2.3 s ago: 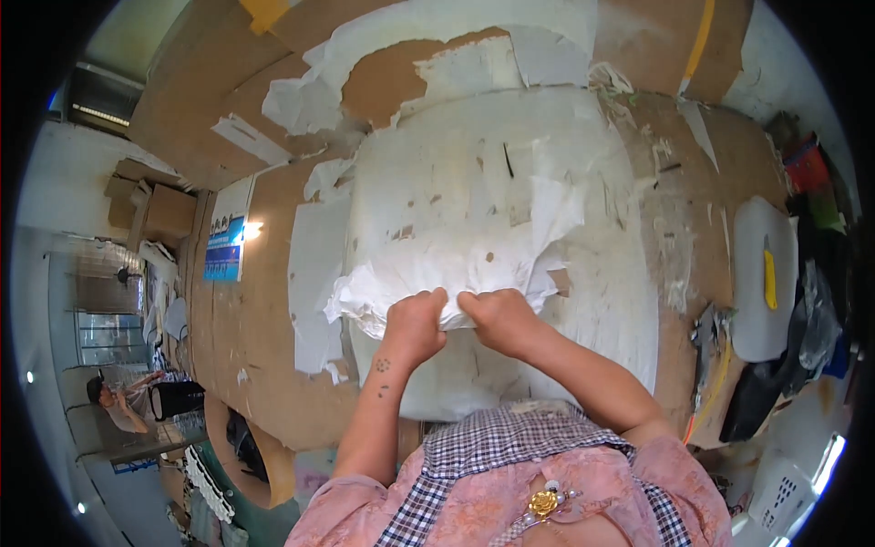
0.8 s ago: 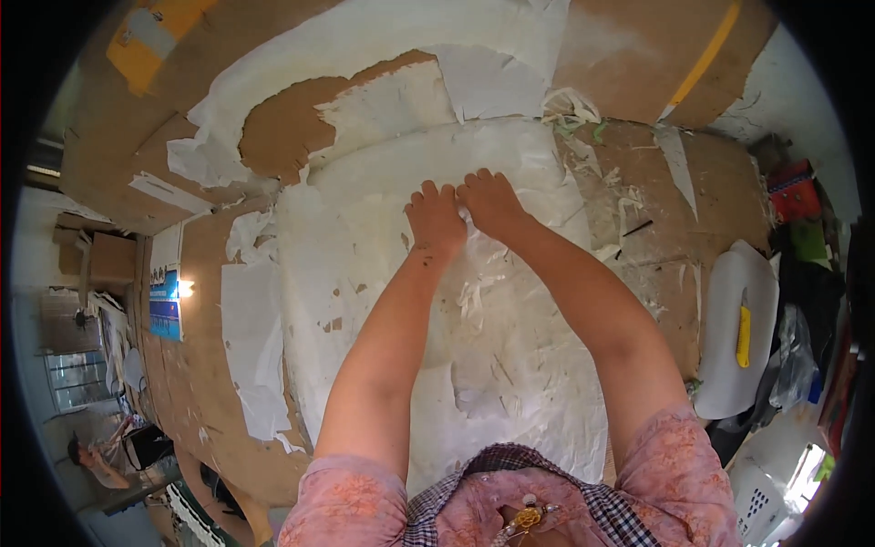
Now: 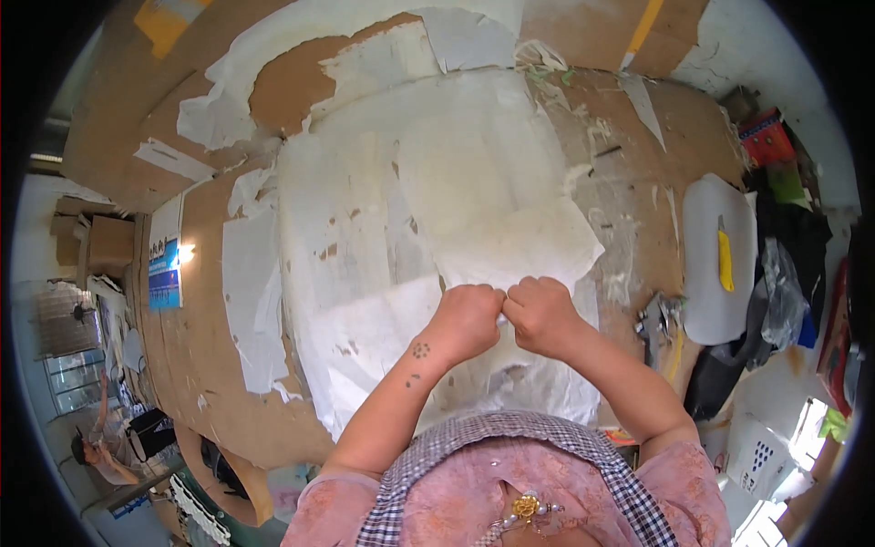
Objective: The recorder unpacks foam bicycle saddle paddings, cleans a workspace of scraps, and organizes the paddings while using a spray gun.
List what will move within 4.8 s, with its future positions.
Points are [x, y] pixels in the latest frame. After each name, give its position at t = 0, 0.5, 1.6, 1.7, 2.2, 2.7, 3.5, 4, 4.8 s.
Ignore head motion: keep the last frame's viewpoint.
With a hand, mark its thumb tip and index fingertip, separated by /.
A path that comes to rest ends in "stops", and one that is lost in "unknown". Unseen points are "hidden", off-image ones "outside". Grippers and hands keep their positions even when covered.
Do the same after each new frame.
torn white paper sheet: [472, 294] [465, 408] [446, 337] [445, 341] [444, 349] [432, 363] [477, 445] [479, 445] [486, 431]
left hand: [483, 315]/[490, 311] [425, 503]/[432, 499] [418, 300]/[402, 304] [413, 310]/[399, 313] [336, 300]/[316, 310] [334, 324]/[341, 323] [500, 523]/[493, 522] [383, 398]/[355, 380] [417, 322]/[388, 305]
right hand: [514, 313]/[515, 312] [463, 515]/[466, 512] [519, 319]/[528, 293] [520, 319]/[528, 292] [485, 267]/[489, 245] [461, 263]/[467, 236] [460, 246]/[465, 222] [452, 347]/[443, 295] [554, 448]/[562, 431]

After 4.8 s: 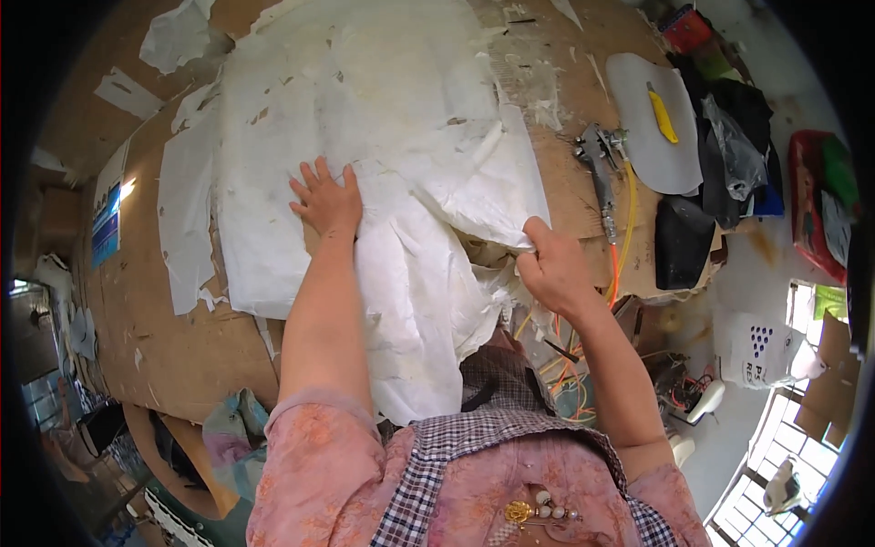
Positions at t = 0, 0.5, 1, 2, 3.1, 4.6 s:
torn white paper sheet: [437, 280] [459, 263] [463, 246] [438, 305] [505, 340] [523, 365]
left hand: [348, 170]/[319, 158] [429, 127]/[408, 104] [430, 133]/[410, 110] [389, 299]/[365, 249] [523, 429]/[514, 414] [506, 441]/[500, 423]
right hand: [527, 253]/[530, 234] [519, 235]/[511, 193] [491, 231]/[505, 217] [490, 394]/[505, 377] [485, 255]/[482, 225] [552, 443]/[505, 396]

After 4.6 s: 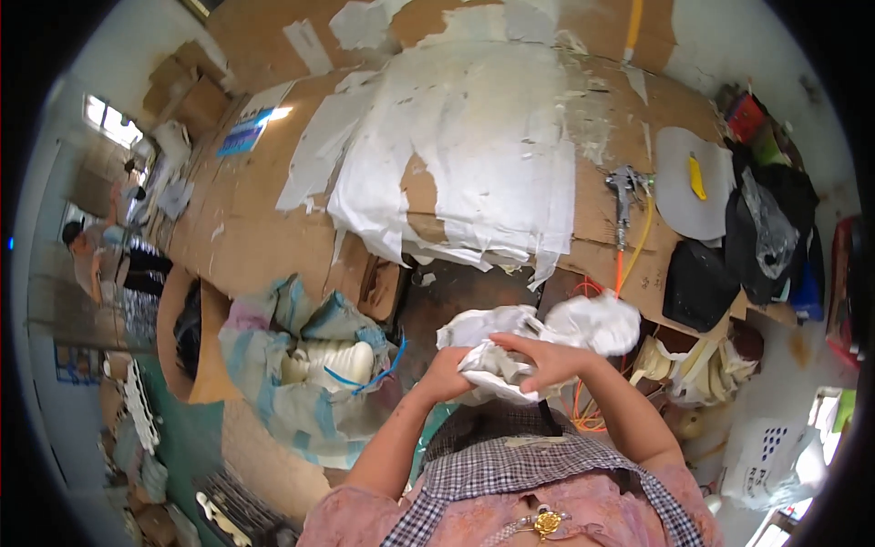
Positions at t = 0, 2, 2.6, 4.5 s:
torn white paper sheet: [526, 345] [461, 129] [470, 138] [479, 90]
right hand: [519, 388]/[496, 332] [475, 113]/[477, 119] [493, 111]/[499, 115] [596, 100]/[608, 92]

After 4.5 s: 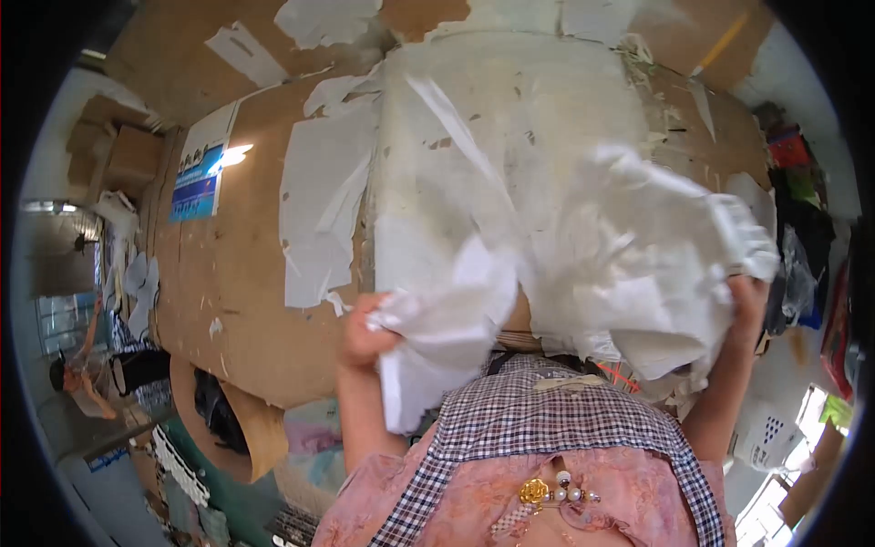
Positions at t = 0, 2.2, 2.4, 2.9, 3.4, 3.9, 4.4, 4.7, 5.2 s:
torn white paper sheet: [636, 267] hidden [773, 530] [795, 466] [804, 434] [788, 434] hidden hidden hidden
white foam saddle padding: hidden [748, 482] [748, 482] [748, 482] [748, 482] [748, 482] [748, 482] [710, 466] [705, 468]
white printed resin sack: [766, 438] [766, 438] [773, 435] [766, 447] [779, 425] [777, 435] stops
right hand: [733, 274]/[738, 245] [754, 537]/[759, 536] [762, 540]/[765, 541] [804, 461]/[812, 457] [793, 448]/[803, 440] [782, 446]/[787, 441] [778, 489]/[783, 488] [705, 479]/[706, 488] [700, 477]/[698, 476]

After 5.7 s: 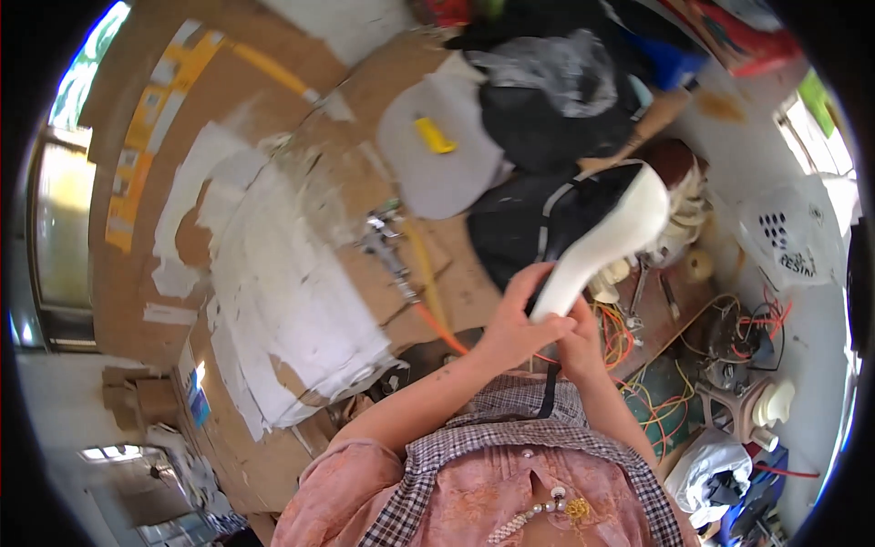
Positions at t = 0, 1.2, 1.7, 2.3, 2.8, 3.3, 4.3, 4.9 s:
white foam saddle padding: [611, 235] [319, 298] [318, 262] [317, 259] [313, 261] [282, 212] [412, 120] [617, 102]
metal spray gun: [387, 249] [313, 310] [318, 296] [369, 301] [411, 271] [396, 219] [415, 236] [415, 236]
white printed resin sack: [790, 239] [790, 239] [790, 239] [790, 239] [790, 239] [790, 239] [790, 239] [811, 247]
left hand: [564, 325]/[545, 265] [275, 322]/[292, 317] [271, 289]/[284, 280] [279, 282]/[291, 274] [280, 281]/[289, 273] [240, 268]/[267, 255] [418, 172]/[450, 153] [699, 127]/[694, 131]
right hand: [546, 318]/[552, 284] [303, 336]/[307, 285] [296, 336]/[304, 272] [338, 334]/[328, 266] [378, 304]/[350, 246] [394, 239]/[389, 210] [797, 329]/[810, 317] [824, 310]/[823, 299]

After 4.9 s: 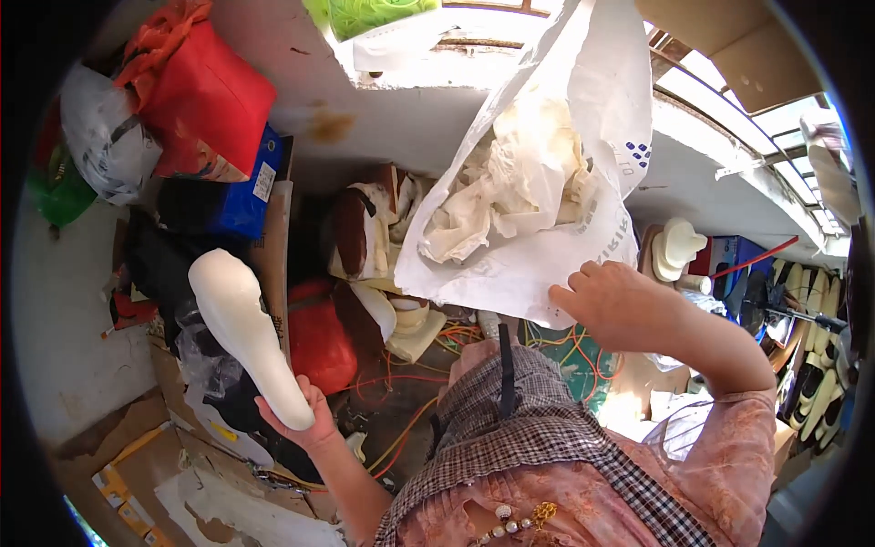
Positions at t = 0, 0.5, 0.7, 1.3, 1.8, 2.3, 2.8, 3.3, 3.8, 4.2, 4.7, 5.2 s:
white foam saddle padding: [243, 328] [254, 317] [240, 306] [221, 331] [298, 328] [243, 230] [579, 142] [596, 207] [616, 213] [546, 198] [560, 229] [496, 324]
white printed resin sack: [533, 212] [543, 193] [549, 207] [536, 237] [578, 170] [546, 173] [528, 137] stops
left hand: [257, 398]/[270, 356] [264, 388]/[277, 349] [253, 380]/[266, 336] [235, 397]/[243, 358] [322, 378]/[322, 354] [259, 380]/[284, 316] [550, 229]/[506, 173] [578, 272]/[544, 244] [582, 287]/[563, 252] [545, 253]/[539, 234] [537, 297]/[524, 262] [373, 445]/[370, 436]
right hand: [593, 318]/[583, 303] [638, 223]/[629, 210] [642, 258]/[639, 231] [630, 301]/[631, 288] [621, 250]/[603, 223] [677, 241]/[676, 223] [678, 300]/[680, 285] [652, 285]/[651, 269] [650, 280]/[650, 265] [642, 279]/[642, 265] [651, 271]/[650, 257] [445, 429]/[426, 421]

